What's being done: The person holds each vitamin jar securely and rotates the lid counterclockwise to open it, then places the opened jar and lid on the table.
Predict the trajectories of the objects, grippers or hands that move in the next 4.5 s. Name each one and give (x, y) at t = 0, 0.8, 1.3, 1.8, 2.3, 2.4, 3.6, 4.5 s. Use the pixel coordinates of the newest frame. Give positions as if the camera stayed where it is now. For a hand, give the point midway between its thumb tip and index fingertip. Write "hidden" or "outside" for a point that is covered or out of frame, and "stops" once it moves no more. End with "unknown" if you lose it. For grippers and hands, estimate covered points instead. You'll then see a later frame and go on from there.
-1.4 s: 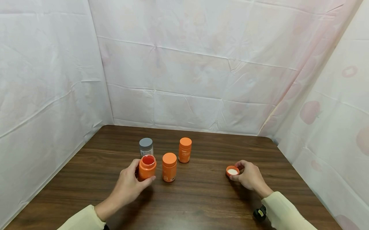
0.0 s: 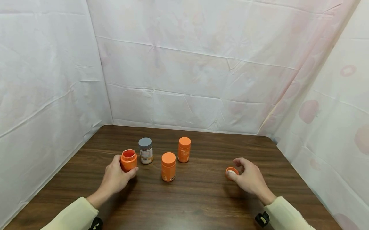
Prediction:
open orange vitamin jar: (129, 161) (122, 163) stops
left hand: (128, 165) (120, 167) (119, 167) (122, 153) (133, 145) (134, 144) (145, 142) (144, 149)
right hand: (230, 168) (220, 174) (217, 179) (215, 182) (214, 183) (214, 183) (213, 185) (213, 187)

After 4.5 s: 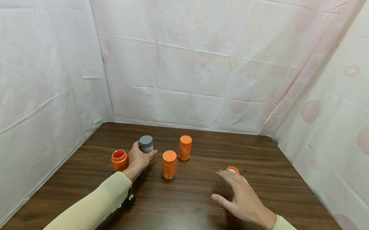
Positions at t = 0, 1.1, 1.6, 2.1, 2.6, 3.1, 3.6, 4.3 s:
vitamin jar with gray lid: (146, 147) (147, 147) (147, 144) (147, 144) (147, 147) (148, 150) (153, 155) (165, 164)
left hand: (145, 147) (145, 147) (146, 144) (148, 144) (148, 148) (149, 151) (156, 157) (168, 167)
right hand: (214, 186) (212, 195) stops

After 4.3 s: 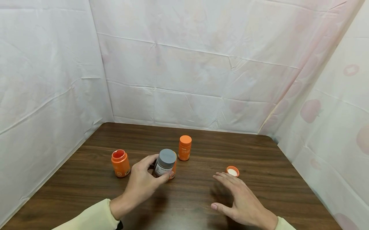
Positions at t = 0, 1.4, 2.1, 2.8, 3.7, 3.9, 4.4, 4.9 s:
vitamin jar with gray lid: (165, 164) (184, 180) (188, 186) (192, 188) (192, 191) stops
left hand: (168, 167) (186, 186) (189, 193) (193, 196) (192, 199) stops
right hand: (212, 192) (210, 190) (208, 189) (204, 188) (196, 189) stops

